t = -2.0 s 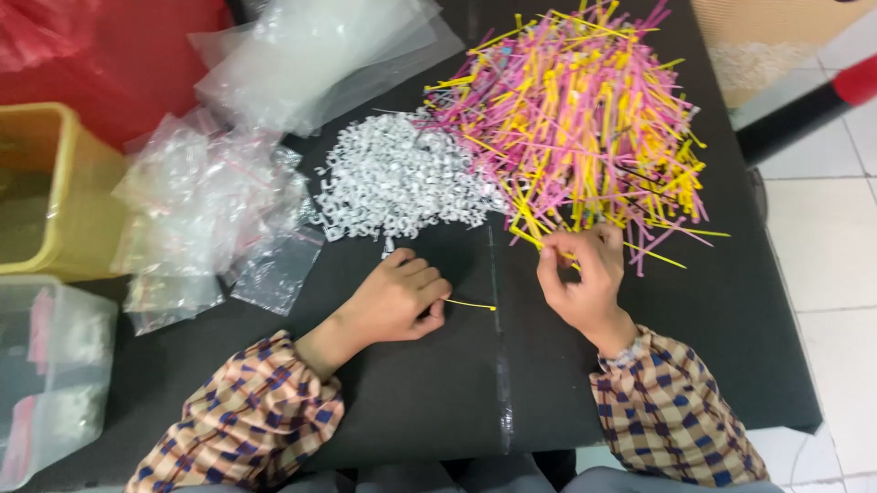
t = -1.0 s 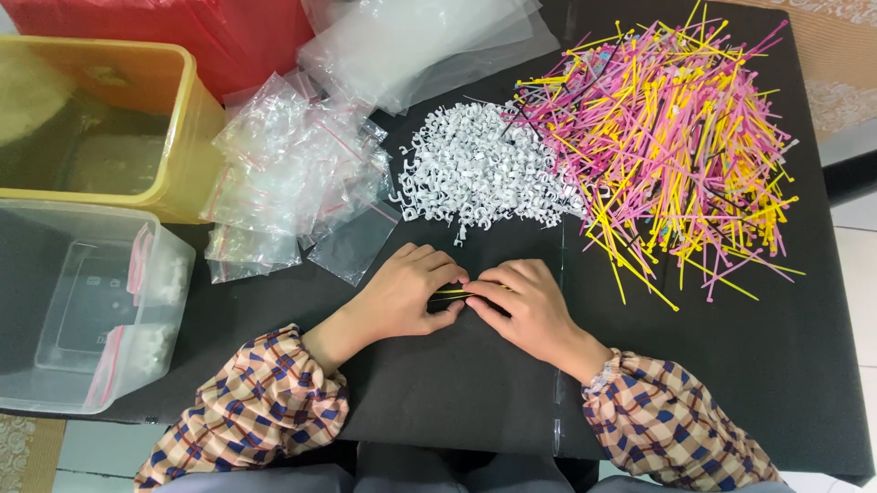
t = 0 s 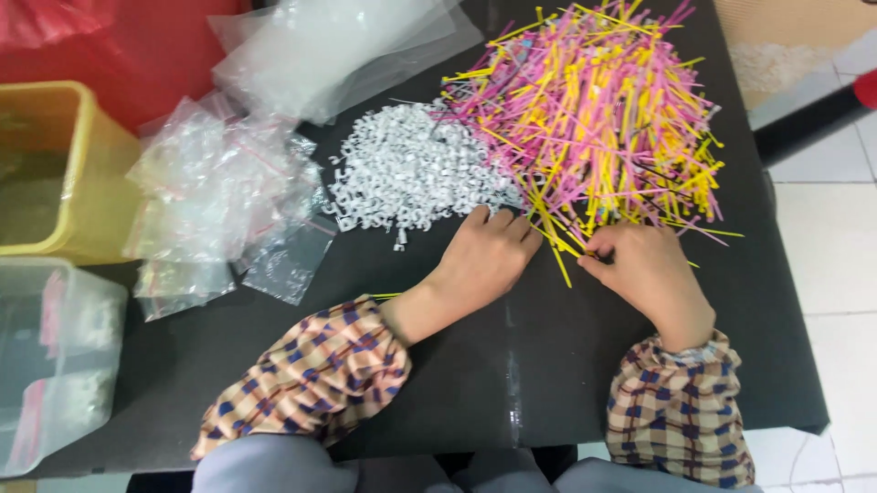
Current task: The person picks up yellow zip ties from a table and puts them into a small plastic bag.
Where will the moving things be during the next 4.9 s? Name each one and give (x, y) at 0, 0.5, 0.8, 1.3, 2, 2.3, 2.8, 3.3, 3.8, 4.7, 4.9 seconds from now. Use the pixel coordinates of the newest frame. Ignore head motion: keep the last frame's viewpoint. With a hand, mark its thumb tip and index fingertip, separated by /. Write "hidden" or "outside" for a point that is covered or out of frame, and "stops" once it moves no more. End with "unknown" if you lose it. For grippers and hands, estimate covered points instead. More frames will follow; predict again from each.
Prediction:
bunch of yellow zip ties: (386, 296) (386, 296) (386, 296) (386, 296) (386, 296) (434, 293) (421, 297) (399, 299) (417, 296) (435, 291) (435, 291)
yellow zip tie: hidden hidden hidden (619, 229) (571, 214) (464, 250) (447, 264) hidden hidden hidden hidden
left hand: (525, 241)/(528, 239) (550, 217)/(553, 223) (562, 210)/(563, 211) (557, 193)/(556, 185) (535, 268)/(532, 256) (425, 288)/(420, 283) (424, 302)/(412, 289) (403, 315)/(395, 278) (402, 308)/(400, 289) (465, 155)/(470, 162) (466, 155)/(468, 163)
right hand: (584, 260)/(590, 251) (593, 250)/(596, 265) (611, 247)/(614, 263) (633, 245)/(640, 253) (575, 217)/(576, 222) (495, 259)/(490, 258) (473, 272)/(470, 272) (429, 296)/(427, 295) (434, 300)/(432, 290) (563, 255)/(569, 272) (564, 256)/(572, 271)

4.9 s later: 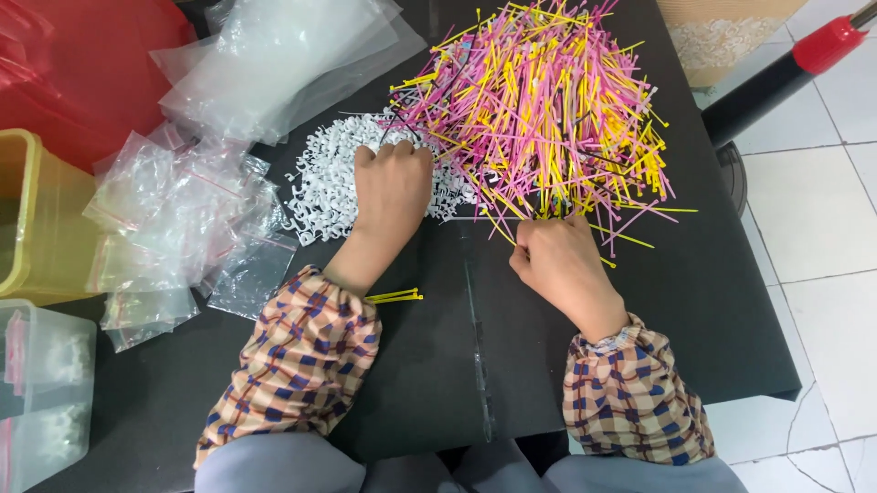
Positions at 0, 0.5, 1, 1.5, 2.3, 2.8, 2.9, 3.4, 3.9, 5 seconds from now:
bunch of yellow zip ties: (392, 296) (392, 296) (379, 301) (361, 303) hidden hidden hidden hidden hidden (411, 298)
yellow zip tie: (502, 229) (478, 221) (412, 273) hidden hidden hidden hidden hidden hidden hidden
left hand: (415, 161)/(418, 169) (388, 276)/(401, 271) (360, 309)/(363, 301) (367, 320)/(363, 282) (481, 247)/(479, 229) (496, 197)/(502, 203) (498, 195)/(503, 202) (501, 194)/(502, 203) (489, 184)/(492, 193) (467, 207)/(468, 200)
right hand: (520, 249)/(529, 264) (487, 232)/(487, 234) (431, 280)/(428, 281) (384, 303)/(380, 300) (540, 235)/(550, 233) (542, 231)/(555, 250) (544, 232)/(552, 249) (556, 219)/(551, 221) (554, 219)/(551, 206) (577, 191)/(577, 185)

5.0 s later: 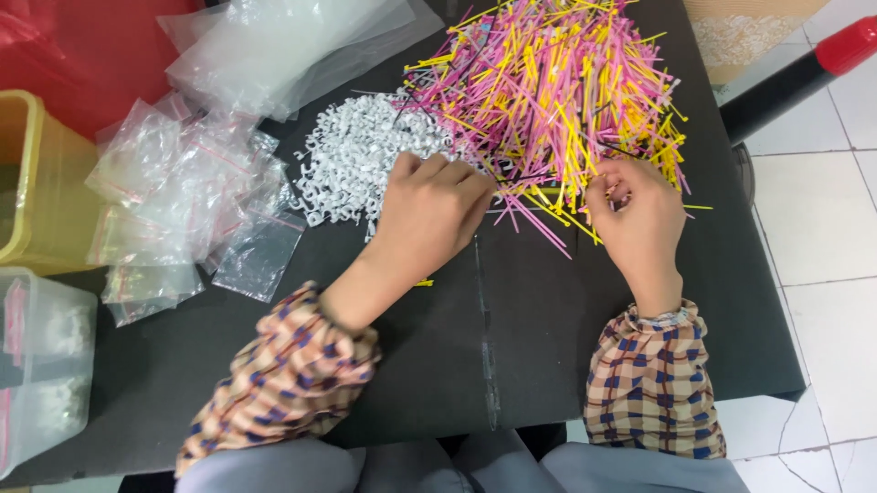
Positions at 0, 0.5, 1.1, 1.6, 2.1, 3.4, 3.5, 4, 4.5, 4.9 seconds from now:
bunch of yellow zip ties: (423, 283) (389, 287) (373, 291) (400, 286) (341, 285) (341, 285) (341, 285) (401, 283) (360, 290) (382, 288)
yellow zip tie: (575, 219) (429, 238) hidden hidden hidden hidden hidden hidden hidden hidden
yellow zip tie: hidden hidden hidden hidden hidden (539, 197) (479, 224) hidden hidden hidden
yellow zip tie: hidden hidden hidden hidden hidden (574, 203) (544, 209) (461, 251) hidden hidden
left hand: (485, 193)/(486, 186) (361, 292)/(365, 287) (366, 316)/(361, 267) (398, 285)/(398, 256) (535, 195)/(538, 207) (514, 200)/(519, 197) (452, 222)/(455, 222) (384, 285)/(391, 270) (389, 324)/(373, 253) (397, 299)/(388, 250)
right hand: (596, 183)/(596, 176) (460, 246)/(451, 248) (409, 286)/(405, 282) (458, 243)/(453, 234) (579, 214)/(580, 213) (570, 193)/(570, 191) (542, 210)/(542, 207) (471, 249)/(465, 251) (380, 291)/(372, 289) (473, 234)/(463, 225)

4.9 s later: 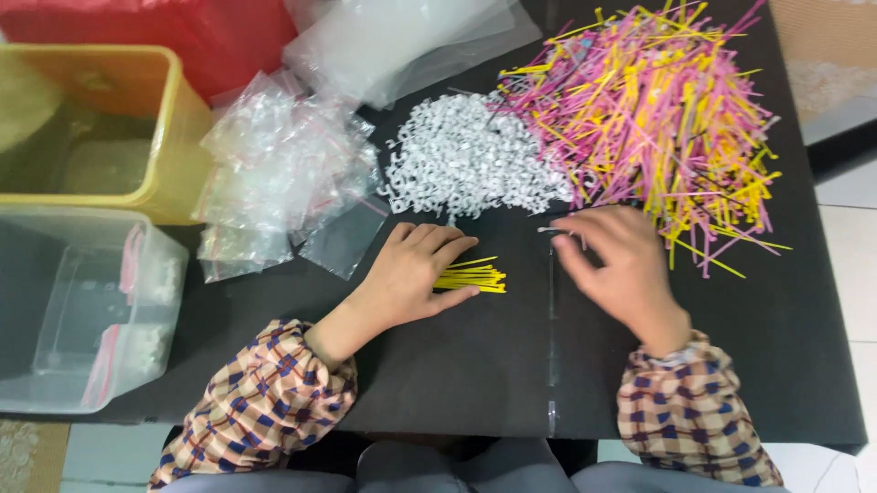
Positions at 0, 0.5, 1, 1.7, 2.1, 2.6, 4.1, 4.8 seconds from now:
bunch of yellow zip ties: (466, 277) (441, 267) stops
yellow zip tie: hidden hidden hidden (722, 162) (668, 166) hidden hidden hidden
yellow zip tie: hidden hidden hidden (721, 191) (634, 230) (514, 231) hidden hidden
left hand: (475, 290)/(471, 241) (639, 218)/(646, 221) (641, 197)/(640, 202) (724, 168)/(736, 164) (670, 178)/(681, 180) (466, 268)/(471, 264) (599, 221)/(605, 225) (613, 195)/(619, 198)
right hand: (561, 237)/(554, 227) (669, 215)/(681, 205) (658, 202)/(660, 203) (738, 214)/(731, 220) (650, 243)/(644, 254) (551, 246)/(546, 249) (635, 220)/(649, 230) (676, 209)/(679, 227)

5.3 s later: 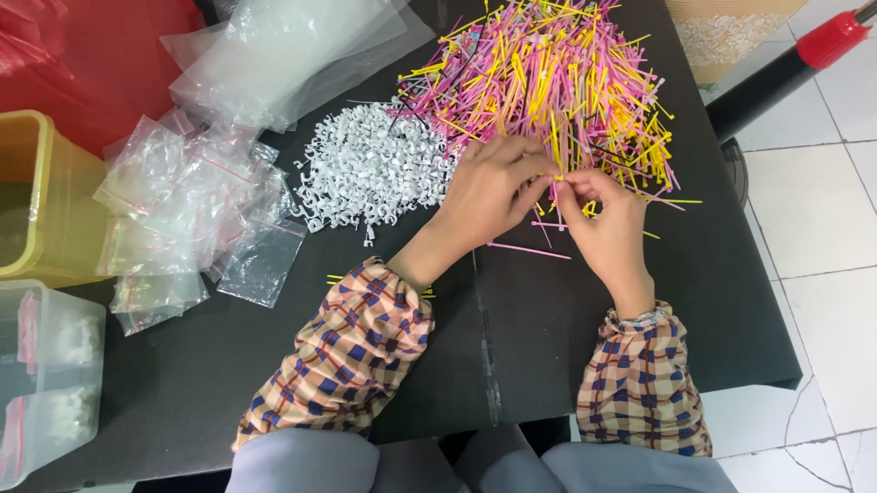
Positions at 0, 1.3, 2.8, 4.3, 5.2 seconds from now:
bunch of yellow zip ties: (384, 286) (373, 288) (418, 285) (383, 293) (400, 299)
yellow zip tie: (562, 179) (414, 256) hidden hidden hidden
left hand: (549, 178)/(551, 170) (380, 282)/(371, 254) (495, 184)/(499, 179) (378, 306)/(371, 264) (340, 255)/(328, 227)
right hand: (560, 186)/(558, 186) (441, 263)/(436, 263) (544, 192)/(546, 189) (374, 310)/(351, 283) (372, 261)/(359, 250)

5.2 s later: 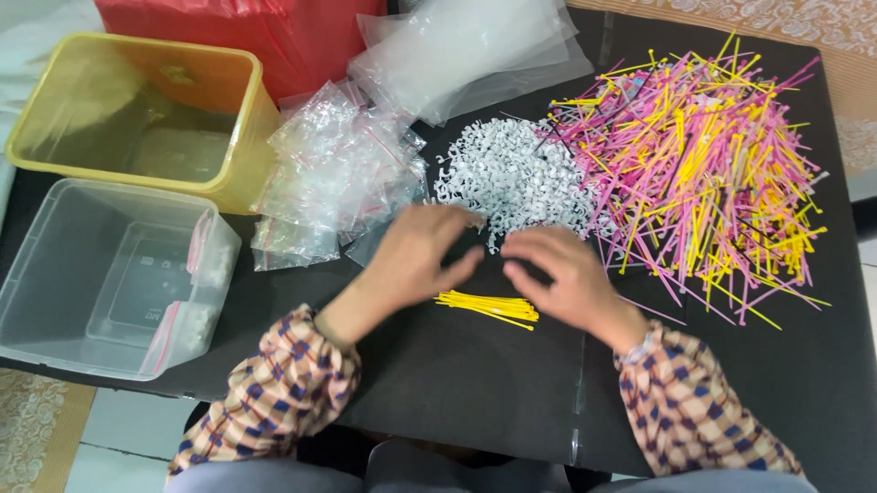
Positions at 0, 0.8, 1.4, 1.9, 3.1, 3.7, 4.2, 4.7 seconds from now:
small clear plastic bag: hidden (449, 48) (451, 49) (490, 216) (504, 191) (556, 203) (536, 207) (523, 228)
left hand: (481, 253)/(478, 224) (409, 105)/(407, 112) (445, 81)/(446, 71) (481, 264)/(484, 251) (491, 270)/(512, 256) (513, 285)/(511, 274) (503, 284)/(502, 297) (532, 297)/(536, 291)
right hand: (506, 267)/(499, 253) (420, 107)/(415, 99) (467, 86)/(463, 79) (528, 274)/(527, 263) (555, 264)/(546, 259) (567, 267)/(558, 264) (539, 286)/(528, 294) (569, 295)/(552, 270)

